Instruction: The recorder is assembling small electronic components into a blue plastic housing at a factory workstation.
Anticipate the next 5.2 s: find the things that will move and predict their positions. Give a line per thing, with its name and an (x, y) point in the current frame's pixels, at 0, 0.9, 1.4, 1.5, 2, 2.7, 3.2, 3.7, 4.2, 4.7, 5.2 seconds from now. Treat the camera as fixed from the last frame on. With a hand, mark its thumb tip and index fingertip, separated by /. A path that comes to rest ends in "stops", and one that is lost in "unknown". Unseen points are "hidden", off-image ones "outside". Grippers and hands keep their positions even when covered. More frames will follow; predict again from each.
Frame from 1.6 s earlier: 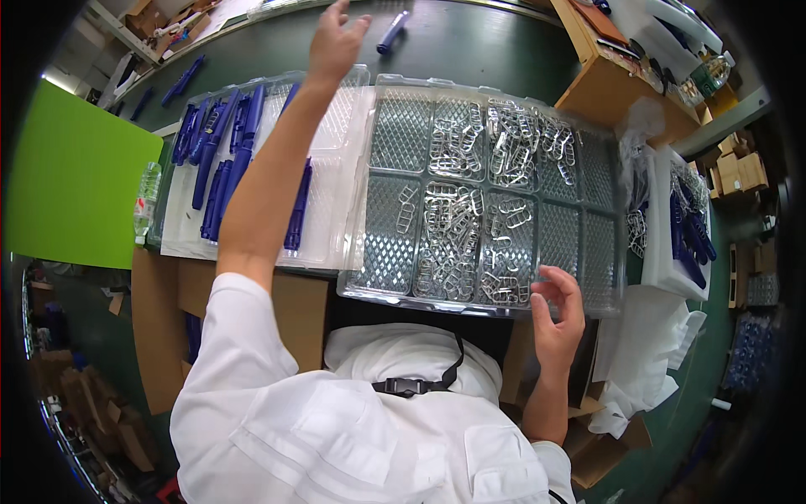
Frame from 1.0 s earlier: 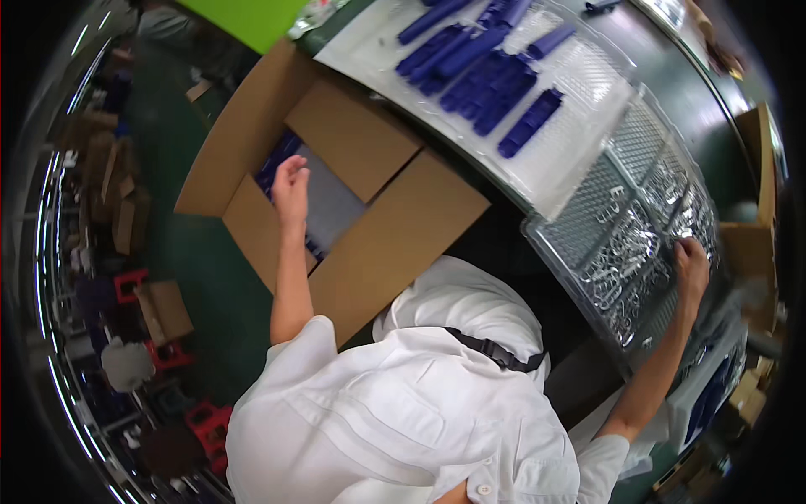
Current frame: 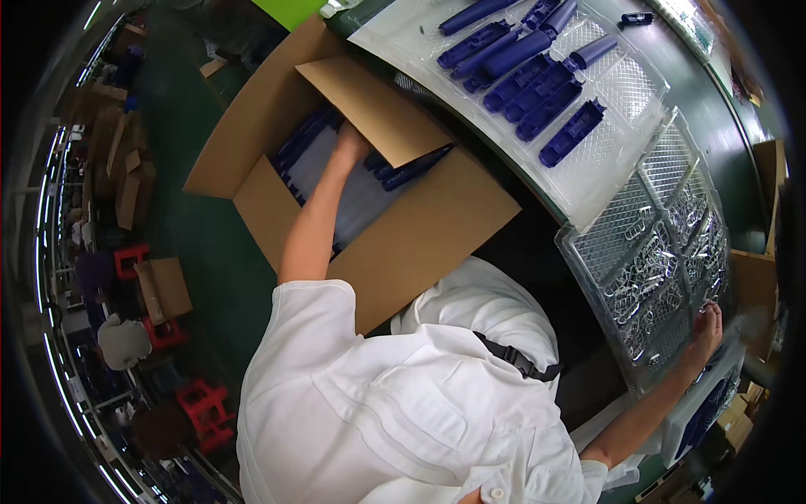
blue plastic housing: hidden (303, 186) (557, 288) (570, 312) (572, 340) (579, 333) (577, 339) (582, 338) (700, 87) (651, 41) (651, 41)
chrome button frame: (709, 306) (660, 349) (646, 374) (634, 374) (616, 358) (612, 352) (622, 363) (633, 374) hidden hidden hidden
cardboard box flap: (375, 110) (408, 127) stops
left hand: (380, 124)/(383, 109) (330, 188)/(332, 192) (605, 293)/(608, 313) (615, 315)/(615, 337) (595, 356)/(611, 356) (598, 356)/(600, 357) (602, 361)/(613, 352) (602, 355)/(640, 342) (730, 123)/(725, 88) (348, 125)/(342, 110) (369, 146)/(379, 141)
right hand: (714, 309)/(714, 304) (667, 352)/(670, 340) (657, 375)/(667, 362) (645, 378)/(657, 369) (630, 364)/(635, 364) (619, 355)/(641, 349) (625, 365)/(647, 369) (637, 379)/(660, 385) (630, 396)/(641, 399) (679, 372)/(689, 365) (701, 292)/(705, 283)

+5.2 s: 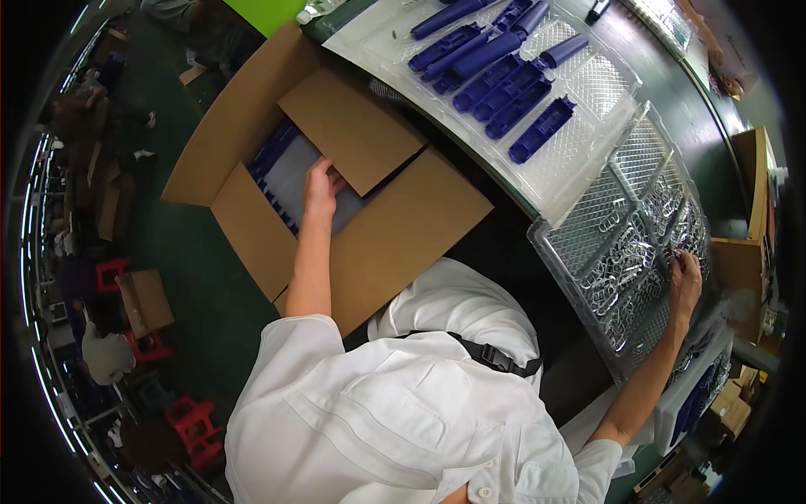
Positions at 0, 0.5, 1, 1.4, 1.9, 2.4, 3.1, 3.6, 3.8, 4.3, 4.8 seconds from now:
blue plastic housing: hidden hidden hidden (292, 226) (388, 208) (585, 328) (598, 325) (592, 319) (596, 315) (605, 345) (660, 266)
chrome button frame: hidden hidden (673, 287) (653, 311) (640, 328) (609, 333) (594, 329) (588, 320) (591, 316) (612, 358) (670, 274)
cardboard box flap: (351, 130) (361, 115) (349, 126) (354, 131) stops
left hand: (322, 154)/(332, 149) (380, 151)/(378, 134) (355, 177)/(352, 162) (293, 215)/(297, 218) (382, 188)/(416, 194) (589, 308)/(588, 328) (579, 331)/(577, 331) (580, 316)/(566, 321) (582, 316)/(576, 310) (570, 343)/(612, 317) (639, 261)/(654, 231)
right hand: (677, 259)/(680, 250) (686, 262)/(684, 269) (678, 294)/(672, 284) (659, 323)/(657, 307) (643, 338)/(652, 326) (619, 339)/(629, 333) (621, 325)/(643, 320) (599, 320)/(618, 314) (604, 317)/(622, 312) (614, 358)/(638, 367) (637, 349)/(659, 351)

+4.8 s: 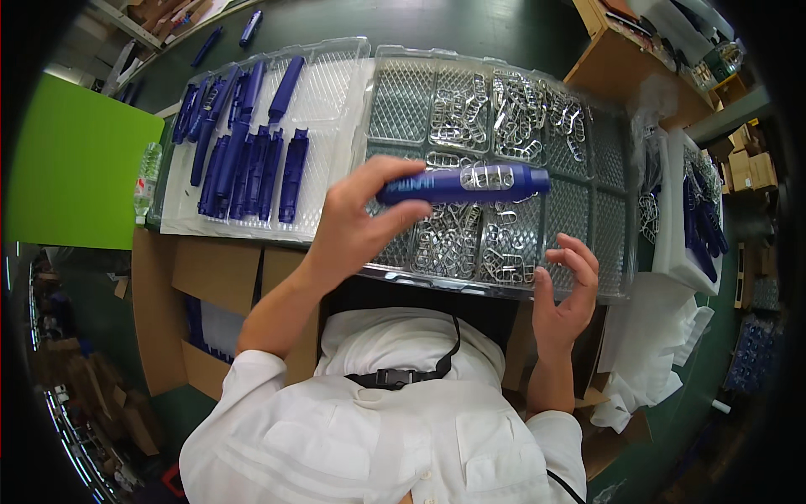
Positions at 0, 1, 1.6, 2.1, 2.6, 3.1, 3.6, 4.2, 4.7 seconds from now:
blue plastic housing: hidden hidden hidden hidden (223, 367) (400, 333) (424, 351) (482, 320) (489, 294)
chrome button frame: hidden hidden hidden (540, 126) (550, 197) (529, 364) (500, 381) (495, 313) (488, 288)
left hand: (429, 205)/(422, 163) (216, 323)/(210, 317) (249, 271)/(240, 260) (258, 294)/(252, 280) (227, 371)/(218, 343) (403, 372)/(392, 309) (412, 347)/(468, 323) (470, 301)/(497, 295) (480, 308)/(489, 300)
right hand: (541, 268)/(562, 254) (544, 119)/(542, 103) (535, 118)/(528, 106) (537, 120)/(540, 114) (571, 190)/(564, 178) (545, 363)/(551, 352) (518, 377)/(527, 369) (516, 304)/(522, 295) (502, 281)/(522, 262)

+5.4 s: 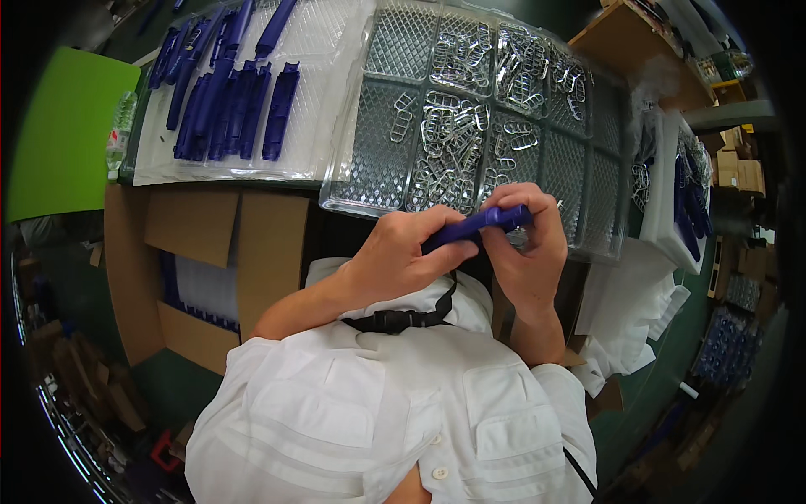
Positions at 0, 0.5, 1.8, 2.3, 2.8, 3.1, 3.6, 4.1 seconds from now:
blue plastic housing: (474, 227) (463, 217) hidden (127, 32) stops
chrome button frame: hidden hidden hidden hidden (512, 102) (550, 102) (561, 193) (554, 182)
cardboard box flap: (191, 226) (191, 226) (191, 226) (191, 226) (191, 226) (191, 226) (191, 226) (185, 202)
left hand: (457, 240)/(459, 232) (416, 230)/(428, 177) outside outside outside outside (188, 283)/(186, 275) (200, 196)/(194, 188)
right hand: (484, 218)/(507, 199) (516, 210)/(543, 180) (562, 227)/(571, 210) (565, 156)/(570, 138) (522, 102)/(522, 96) (548, 100)/(544, 91) (574, 191)/(572, 180) (575, 203)/(574, 187)

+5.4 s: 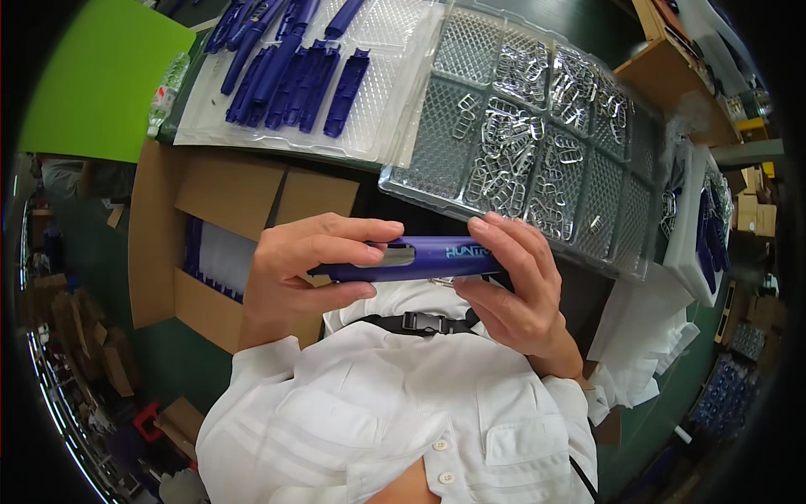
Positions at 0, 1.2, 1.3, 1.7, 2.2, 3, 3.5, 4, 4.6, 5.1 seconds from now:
blue plastic housing: (416, 258) (484, 202) (489, 206) (478, 227) (483, 224) (496, 230) (502, 228) (514, 253) (517, 163) outside
chrome button frame: (445, 281) (510, 224) (507, 227) (557, 230) (515, 218) (499, 226) (500, 232) (536, 257) (559, 171) outside
left hand: (371, 292)/(376, 252) (507, 232)/(505, 217) (508, 237)/(507, 218) (480, 222)/(494, 204) (476, 235)/(498, 214) (475, 241)/(496, 219) (499, 237)/(501, 238) (502, 285)/(522, 254) (526, 191)/(547, 145) outside
right hand: (470, 289)/(473, 278) (517, 233)/(528, 199) (522, 235)/(527, 203) (568, 228)/(570, 219) (537, 218)/(542, 204) (522, 216)/(531, 205) (514, 222)/(527, 209) (546, 269)/(577, 254) (574, 258)/(590, 245) (605, 233)/(614, 220)

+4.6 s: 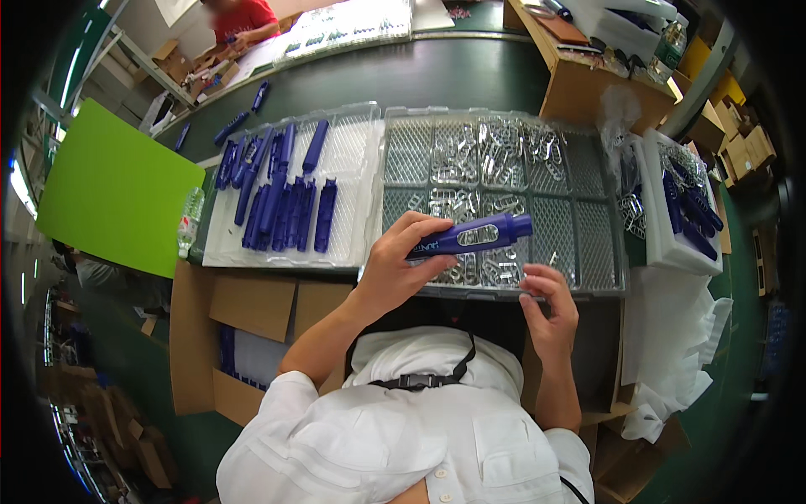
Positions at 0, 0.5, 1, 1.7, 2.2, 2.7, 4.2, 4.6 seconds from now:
blue plastic housing: (469, 237) (386, 79) (386, 79) (386, 79) (386, 79) (386, 79) hidden hidden
blue plastic housing: hidden hidden hidden hidden hidden (276, 372) (466, 288) (472, 286)
chrome button frame: (479, 234) (400, 64) hidden hidden hidden hidden hidden hidden
chrome button frame: hidden hidden hidden (564, 161) (547, 225) (533, 242) (464, 290) (472, 288)
cardboard box flap: (252, 306) (252, 306) (252, 306) (242, 284) (265, 288) (254, 305) stops
left hand: (451, 260)/(452, 220) (387, 57)/(367, 48) (228, 298)/(220, 287) (232, 301)/(230, 292) (255, 315)/(259, 314) (278, 382)/(282, 374) (461, 300)/(468, 299) (462, 297)/(463, 293)
right hand: (524, 298)/(531, 282) (552, 266)/(555, 251) (518, 153)/(531, 158) (563, 154)/(559, 146) (545, 217)/(545, 204) (543, 237)/(544, 230) (469, 281)/(473, 262) (476, 281)/(478, 264)

